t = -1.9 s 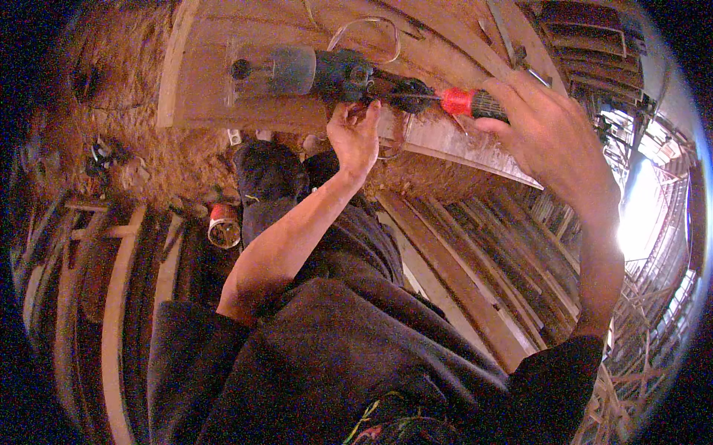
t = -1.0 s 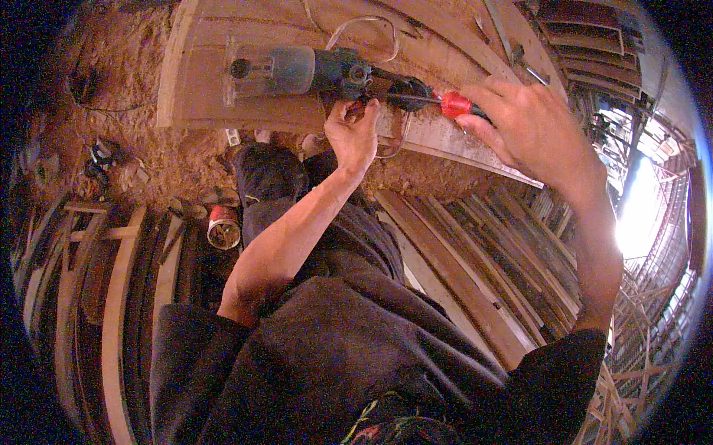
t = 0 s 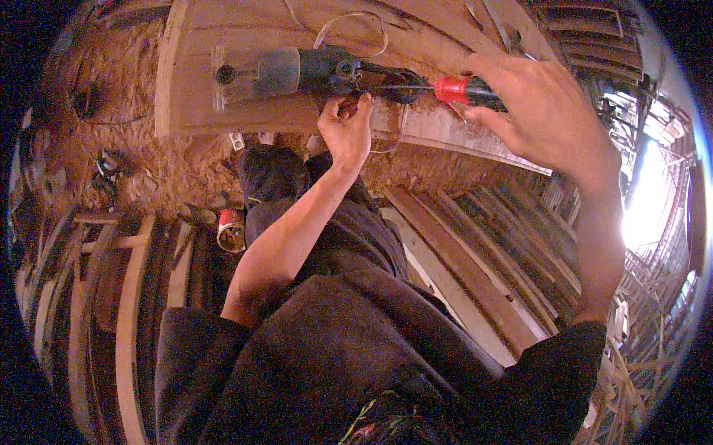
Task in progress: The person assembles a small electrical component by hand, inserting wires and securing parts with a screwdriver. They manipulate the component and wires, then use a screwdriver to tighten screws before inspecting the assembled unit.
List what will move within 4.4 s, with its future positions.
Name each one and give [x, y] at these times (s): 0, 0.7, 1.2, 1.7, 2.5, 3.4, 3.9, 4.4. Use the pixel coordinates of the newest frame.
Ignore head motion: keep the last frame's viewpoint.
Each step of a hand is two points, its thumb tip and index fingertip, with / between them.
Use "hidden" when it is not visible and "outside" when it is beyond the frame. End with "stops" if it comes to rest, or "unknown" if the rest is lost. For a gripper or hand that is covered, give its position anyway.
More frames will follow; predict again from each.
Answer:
red and black handled screwdriver: [444, 89] [488, 87] [491, 119] [498, 97] [494, 93] stops
electric trim router body with cord: [290, 71] [290, 71] [290, 71] [280, 82] [391, 75] [405, 52] [403, 36] [413, 39]
left hand: [366, 96]/[360, 97] [358, 103]/[351, 100] [341, 136]/[339, 106] [277, 107]/[289, 49] [370, 76]/[359, 38] [404, 82]/[374, 22] [415, 66]/[384, 15] [421, 68]/[400, 10]
right hand: [479, 108]/[473, 67] [508, 115]/[514, 72] [480, 132]/[491, 123] [474, 109]/[485, 100] [430, 119]/[420, 97] [453, 93]/[451, 84] [444, 56]/[443, 39] [457, 49]/[460, 29]

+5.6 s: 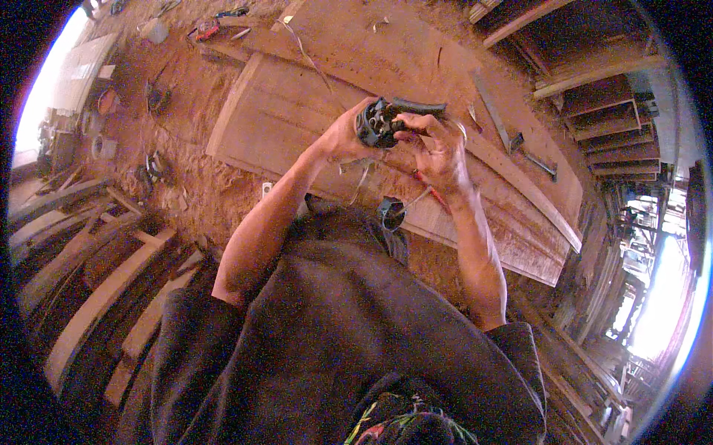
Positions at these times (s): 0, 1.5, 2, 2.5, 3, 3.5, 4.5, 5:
electric trim router body with cord: [377, 125] [371, 129] [373, 119] [381, 104] [381, 112] [378, 112] [377, 113] [373, 107]
teal vented motor end cap: [391, 212] [391, 212] [391, 212] [391, 212] [391, 210] [382, 212] [403, 108] [403, 143]
left hand: [386, 154]/[390, 112] [368, 118]/[369, 91] [365, 108]/[369, 96] [387, 118]/[374, 80] [388, 118]/[375, 85] [380, 118]/[367, 83] [383, 107]/[367, 75] [368, 104]/[363, 72]
right hand: [409, 133]/[402, 122] [386, 144]/[397, 130] [393, 115]/[395, 93] [396, 108]/[403, 77] [382, 210]/[411, 190] [376, 222]/[402, 194] [396, 109]/[416, 90] [409, 123]/[430, 112]

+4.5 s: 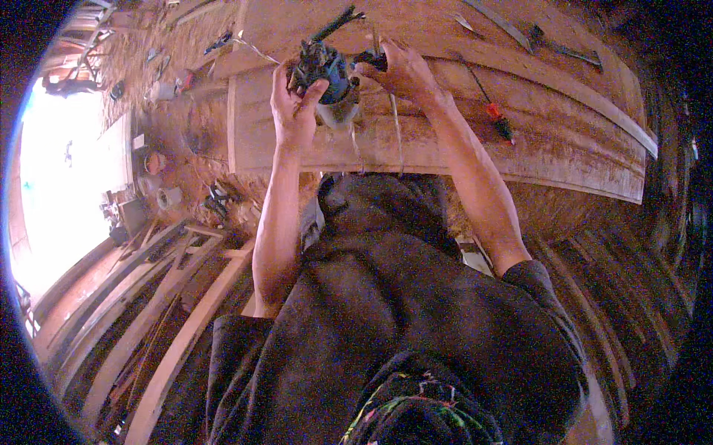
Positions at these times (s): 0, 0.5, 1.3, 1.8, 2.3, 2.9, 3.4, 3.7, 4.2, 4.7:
electric trim router body with cord: [328, 85] [327, 80] [324, 91] [323, 97] [332, 94] [328, 92] [329, 93] [329, 93] [332, 94] [339, 94]
teal vented motor end cap: [373, 60] [388, 94] [411, 155] stops
left hand: [326, 78]/[301, 58] [319, 80]/[298, 57] [320, 106]/[288, 79] [319, 117]/[287, 88] [330, 102]/[297, 76] [335, 93]/[304, 62] [343, 91]/[310, 61] [347, 89]/[311, 60] [312, 66]/[312, 61] [320, 68]/[318, 64]
right hand: [359, 66]/[375, 36] [360, 78]/[370, 57] [340, 88]/[333, 66] [342, 103]/[331, 82] [350, 92]/[326, 77] [324, 72]/[321, 52] [328, 73]/[331, 58] [325, 74]/[330, 56] [323, 77]/[324, 60] [331, 80]/[335, 65]

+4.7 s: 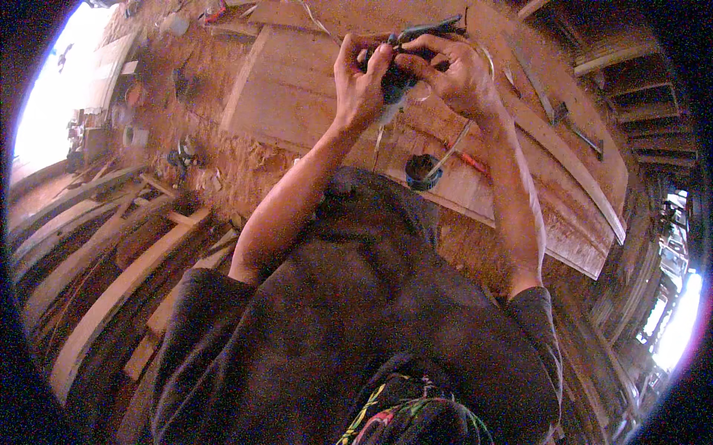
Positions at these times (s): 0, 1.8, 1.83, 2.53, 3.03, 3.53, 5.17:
electric trim router body with cord: [392, 80] [373, 76] [373, 75] [373, 75] [378, 68] [377, 61] [381, 71]
teal vented motor end cap: [422, 171] [458, 164] [461, 165] [497, 95] [443, 3] outside [440, 26]
left hand: [387, 47]/[383, 43] [339, 46]/[349, 42] [337, 46]/[348, 41] [343, 49]/[347, 48] [365, 52]/[365, 48] [369, 47]/[366, 45] [375, 56]/[372, 50]
right hand: [397, 63]/[401, 51] [438, 188]/[469, 150] [444, 188]/[475, 150] [473, 111]/[521, 81] [421, 5]/outside [414, 29]/outside outside/[443, 17]

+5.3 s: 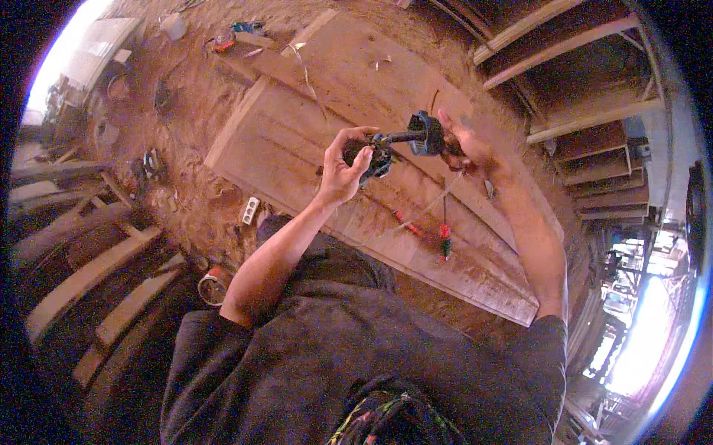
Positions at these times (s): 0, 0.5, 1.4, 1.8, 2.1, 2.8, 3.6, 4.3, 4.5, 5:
teal vented motor end cap: [426, 133] [445, 119] [441, 110] [437, 106] [434, 104] [433, 103] [418, 118] [401, 135] [401, 133] [395, 135]
left hand: [373, 147]/[372, 135] [379, 147]/[379, 133] [380, 147]/[379, 132] [380, 148]/[381, 135] [379, 144]/[376, 138] [374, 150]/[396, 110] [373, 159]/[394, 121] [366, 162]/[388, 140] [363, 163]/[380, 142] [361, 160]/[379, 149]
right hand: [441, 116]/[432, 146] [461, 124]/[434, 100] [449, 131]/[439, 90] [444, 122]/[431, 84] [447, 118]/[424, 83] [443, 114]/[429, 83] [428, 135]/[419, 90] [420, 154]/[406, 106] [415, 159]/[410, 108] [399, 161]/[408, 116]

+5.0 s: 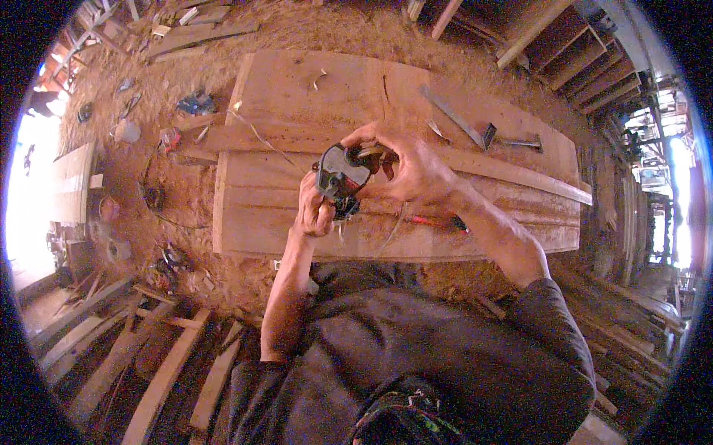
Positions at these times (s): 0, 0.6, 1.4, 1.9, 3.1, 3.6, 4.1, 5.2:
electric trim router body with cord: [341, 202] [333, 203] [332, 206] [333, 205] [326, 197] [334, 202] [335, 206] [341, 204]
teal vented motor end cap: [342, 172] [340, 177] [341, 182] [337, 184] [347, 187] [357, 183] stops
left hand: [331, 201]/[344, 179] [325, 203]/[338, 184] [331, 203]/[341, 185] [334, 203]/[343, 184] [328, 197]/[328, 171] [342, 195]/[336, 192] [359, 206]/[339, 196] [359, 204]/[342, 200]
right hand: [358, 195]/[346, 146] [358, 199]/[345, 146] [364, 200]/[342, 151] [361, 194]/[333, 149] [357, 214]/[378, 176] [353, 210]/[372, 170] [363, 206]/[377, 171] [363, 210]/[380, 157]

